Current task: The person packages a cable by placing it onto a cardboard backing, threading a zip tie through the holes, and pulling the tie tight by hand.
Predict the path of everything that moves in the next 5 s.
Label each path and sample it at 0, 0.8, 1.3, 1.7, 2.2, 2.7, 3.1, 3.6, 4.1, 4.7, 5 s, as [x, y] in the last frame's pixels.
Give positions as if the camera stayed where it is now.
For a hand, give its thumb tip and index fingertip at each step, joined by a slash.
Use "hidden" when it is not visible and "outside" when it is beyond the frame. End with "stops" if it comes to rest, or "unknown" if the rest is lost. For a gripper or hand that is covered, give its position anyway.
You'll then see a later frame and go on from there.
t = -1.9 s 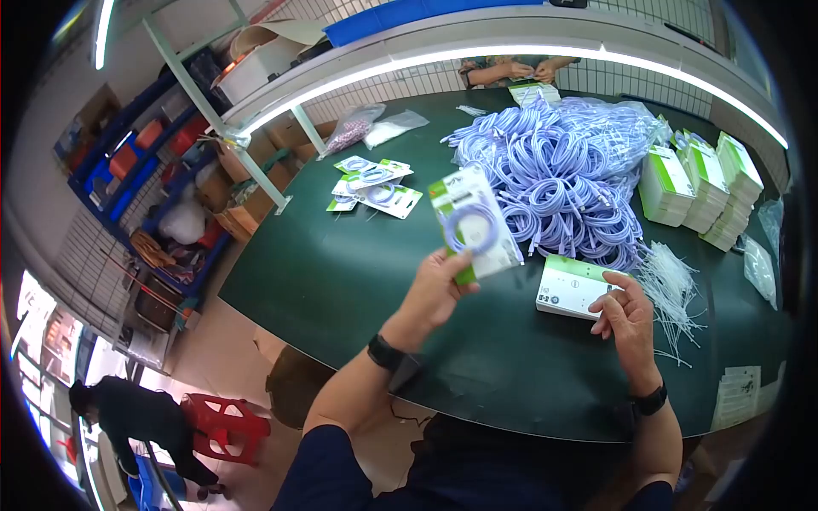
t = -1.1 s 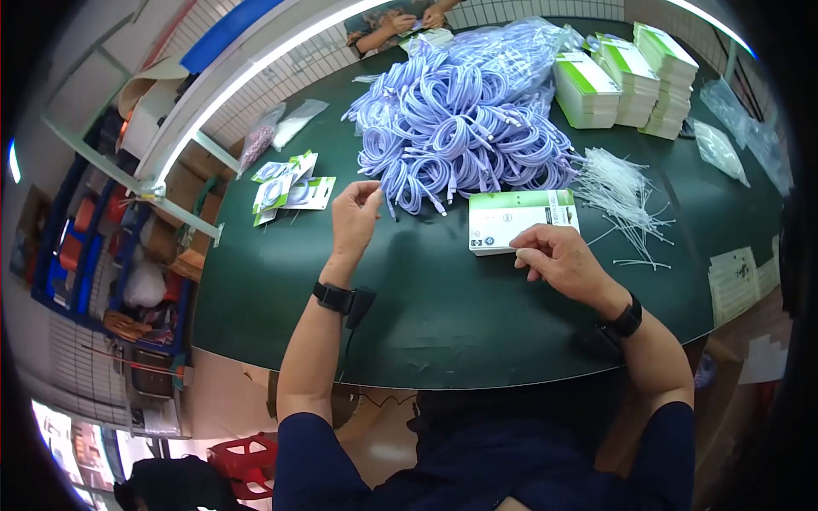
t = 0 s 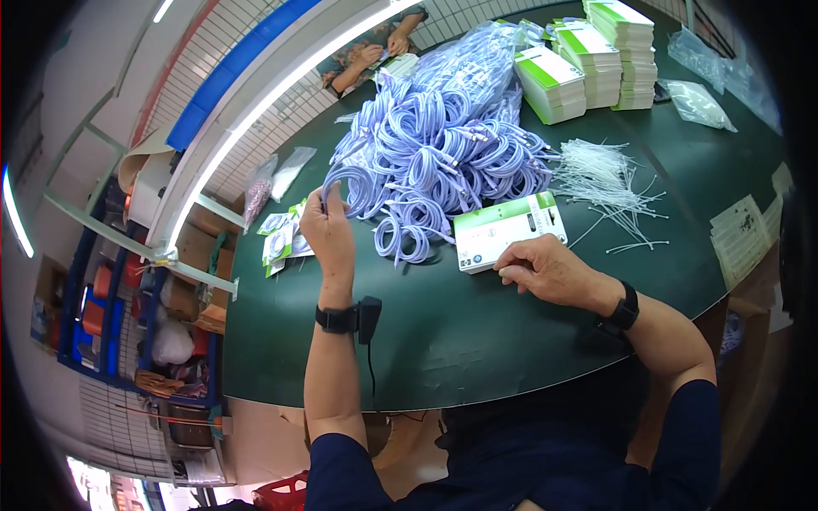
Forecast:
coiled purple cable: [351, 192] [500, 235] [508, 219] [496, 227] [489, 235] [491, 266] [496, 274] [504, 276] [505, 279] [501, 272] [505, 233]
left hand: [340, 192]/[342, 194] [504, 269]/[507, 241] [497, 266]/[517, 246] [458, 228]/[475, 209] [431, 224]/[459, 206] [477, 240]/[490, 225] [504, 269]/[500, 238] [511, 269]/[513, 259] [514, 285]/[517, 255] [498, 271]/[491, 230] [522, 281]/[498, 224]
right hand: [503, 273]/[498, 274] [511, 250]/[502, 272] [530, 205]/[508, 211] [521, 222]/[500, 222] [527, 203]/[494, 205] [505, 244]/[494, 258] [504, 268]/[520, 286] [511, 275]/[525, 287] [516, 281]/[530, 291] [514, 279]/[528, 292] [516, 238]/[518, 263]

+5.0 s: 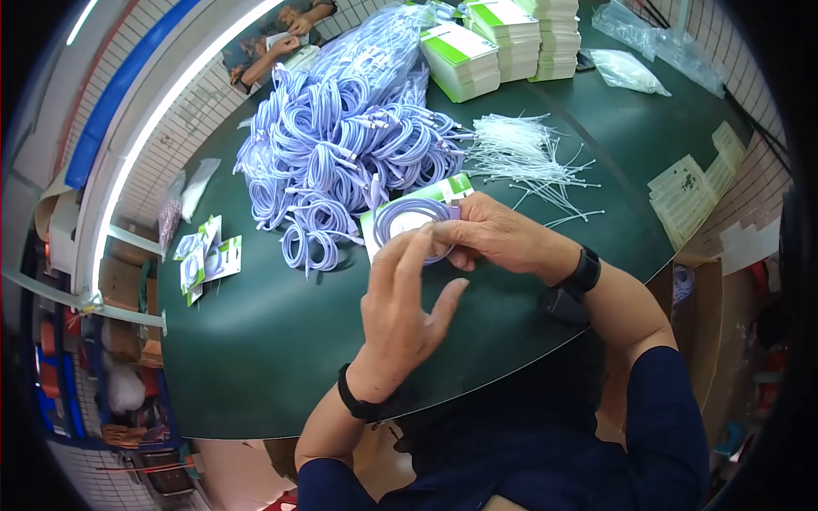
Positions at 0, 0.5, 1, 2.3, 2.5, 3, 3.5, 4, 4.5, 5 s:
coiled purple cable: [414, 230] [415, 238] [411, 239] [416, 249] [431, 256] [425, 239] [453, 161] [447, 159] [407, 240] [398, 249]
green and white backing card: [419, 216] [419, 216] [419, 216] [419, 216] [419, 216] [419, 216] [432, 217] [432, 219] [431, 300] [413, 305]
left hand: [443, 280]/[402, 223] [452, 271]/[438, 224] [437, 279]/[439, 263] [437, 290]/[443, 273] [436, 302]/[448, 287] [436, 288]/[443, 278] [432, 244]/[418, 189] [429, 254]/[420, 192] [412, 310]/[409, 302] [405, 320]/[388, 305]
right hand: [428, 233]/[435, 260] [430, 230]/[422, 205] [435, 227]/[428, 194] [448, 279]/[439, 259] [461, 290]/[456, 269] [456, 275]/[445, 256] [458, 187]/[450, 172] [457, 187]/[446, 170] [432, 269]/[423, 252] [412, 283]/[406, 267]

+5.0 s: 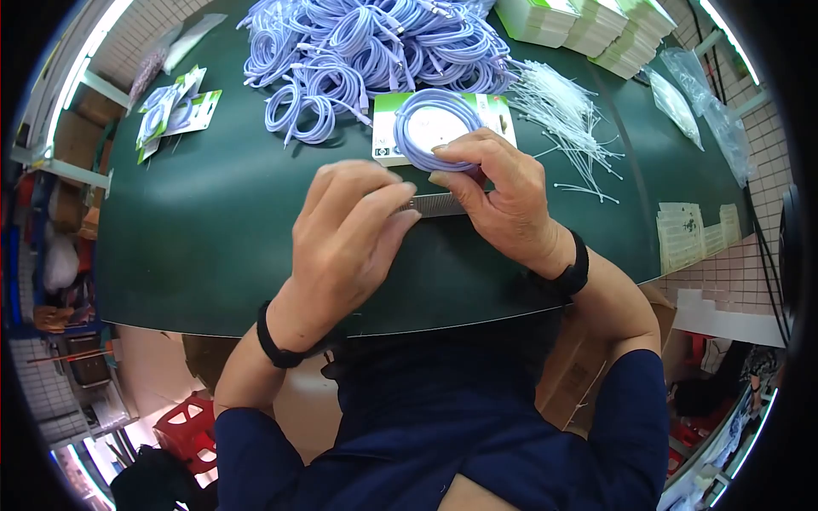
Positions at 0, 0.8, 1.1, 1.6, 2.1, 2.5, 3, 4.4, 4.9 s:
coiled purple cable: [438, 130] [390, 216] [382, 213] [373, 224] [376, 223] [378, 223] [375, 219] [368, 215] [528, 297]
green and white backing card: [422, 206] [382, 225] [379, 225] [382, 234] [384, 231] [388, 226] [388, 220] [374, 214] [464, 266]
white zip tie: hidden hidden hidden hidden hidden hidden hidden [577, 98] [512, 118]
left hand: [419, 217]/[408, 190] [387, 257]/[396, 235] [386, 254]/[390, 227] [363, 234]/[356, 199] [362, 231]/[366, 202] [361, 230]/[363, 208] [360, 225]/[357, 204] [350, 205]/[329, 167] [449, 261]/[476, 241]
right hand: [436, 178]/[442, 153] [412, 252]/[400, 239] [406, 255]/[394, 240] [394, 275]/[382, 253] [396, 268]/[384, 253] [393, 266]/[384, 249] [393, 268]/[384, 253] [573, 102]/[572, 95] [511, 74]/[491, 60]

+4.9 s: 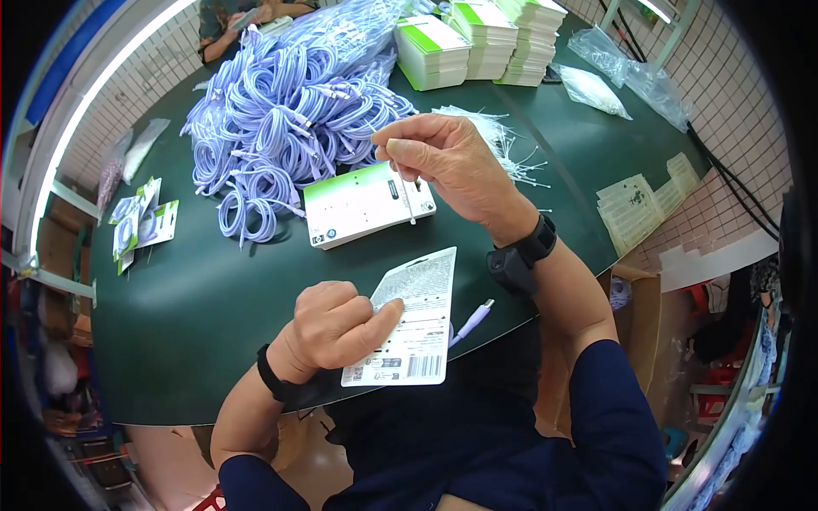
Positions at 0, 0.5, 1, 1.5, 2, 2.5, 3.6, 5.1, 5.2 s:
coiled purple cable: [460, 332] [433, 318] [443, 314] [445, 329] [464, 354] [465, 355] [472, 354] [339, 183] [341, 182]
green and white backing card: [406, 319] [382, 307] [386, 307] [386, 316] [399, 338] [402, 342] [404, 344] [343, 178] [343, 178]
white zip tie: [403, 187] [399, 171] [368, 196] [372, 200] [386, 262] [379, 266] [388, 297] [356, 252] [356, 253]
left hand: [385, 320]/[396, 300] [366, 308]/[371, 290] [368, 308]/[375, 287] [367, 317]/[374, 296] [374, 341]/[390, 323] [374, 346]/[392, 321] [378, 338]/[388, 319] [329, 191]/[310, 171] [332, 191]/[315, 171]
right hand: [390, 149]/[373, 141] [390, 190]/[375, 186] [381, 208]/[380, 211] [384, 206]/[387, 211] [374, 275]/[369, 262] [369, 285]/[364, 272] [384, 312]/[377, 302] [370, 258]/[352, 256] [369, 256]/[352, 256]

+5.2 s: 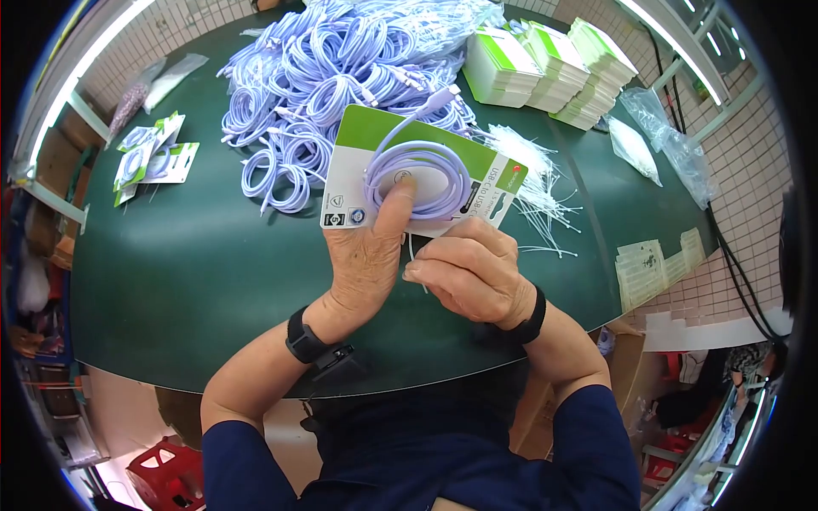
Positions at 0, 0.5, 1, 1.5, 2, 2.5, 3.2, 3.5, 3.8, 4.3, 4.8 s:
coiled purple cable: [417, 180] [420, 178] [427, 170] [438, 169] [435, 166] [435, 169] [444, 184] [435, 181] [440, 179] stops
green and white backing card: [421, 176] [417, 176] [419, 177] [431, 172] [432, 165] [431, 168] [440, 187] [427, 185] [437, 180] stops
white zip tie: [413, 258] [425, 252] [418, 244] [428, 263] [422, 269] [424, 272] [455, 190] [442, 185] [446, 203] [440, 241] [437, 241]
left hand: [406, 187]/[390, 159] [408, 188]/[393, 162] [407, 182]/[391, 150] [418, 177]/[401, 138] [425, 167]/[401, 121] [421, 174]/[402, 139] [429, 197]/[426, 174] [422, 189]/[423, 175] [427, 190]/[425, 173] [425, 195]/[408, 158] [423, 195]/[404, 160]
right hand: [422, 264]/[413, 262] [428, 228]/[421, 221] [422, 225]/[422, 218] [426, 239]/[429, 234] [420, 265]/[429, 262] [419, 268]/[430, 266] [451, 200]/[463, 190] [447, 193]/[440, 185] [452, 221]/[443, 210] [450, 248]/[453, 246] [450, 240]/[452, 241]

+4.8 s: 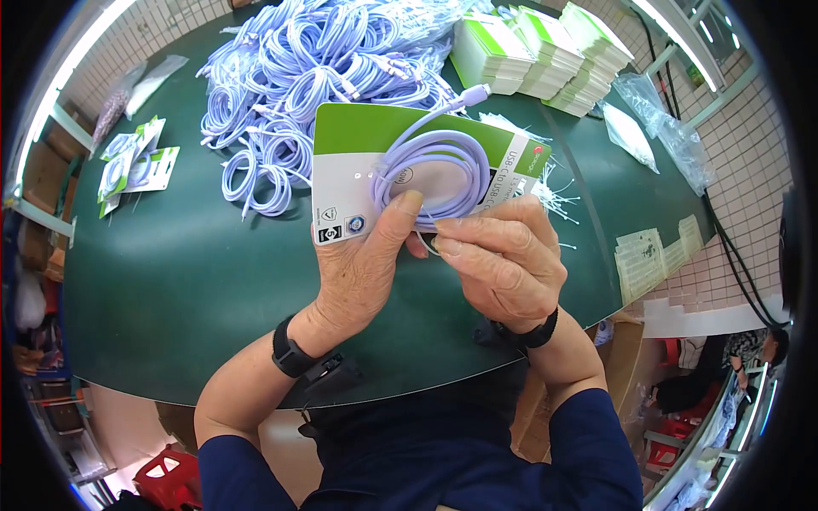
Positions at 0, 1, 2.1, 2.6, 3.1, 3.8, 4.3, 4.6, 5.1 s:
coiled purple cable: [431, 178] [438, 186] [417, 173] [465, 241] [467, 246] [452, 231] [437, 271] [438, 213] [423, 178]
green and white backing card: [426, 174] [431, 185] [422, 172] [469, 234] [470, 237] [462, 226] [426, 245] [445, 204] [427, 181]
white zip tie: [427, 247] [430, 250] [407, 213] [449, 267] [448, 270] [456, 242] [461, 223] hidden hidden
left hand: [410, 195]/[388, 156] [418, 202]/[406, 174] [399, 185]/[391, 159] [441, 244]/[443, 197] [444, 249]/[442, 199] [447, 237]/[444, 203] [430, 225]/[425, 220] [432, 217]/[424, 191] [398, 191]/[377, 154]
right hand: [442, 243]/[444, 247] [442, 228]/[439, 229] [541, 167]/[557, 161] [498, 219]/[457, 196] [504, 221]/[445, 211] [476, 193]/[462, 200] [467, 199]/[467, 206] [491, 165]/[484, 161] [480, 180]/[469, 155]

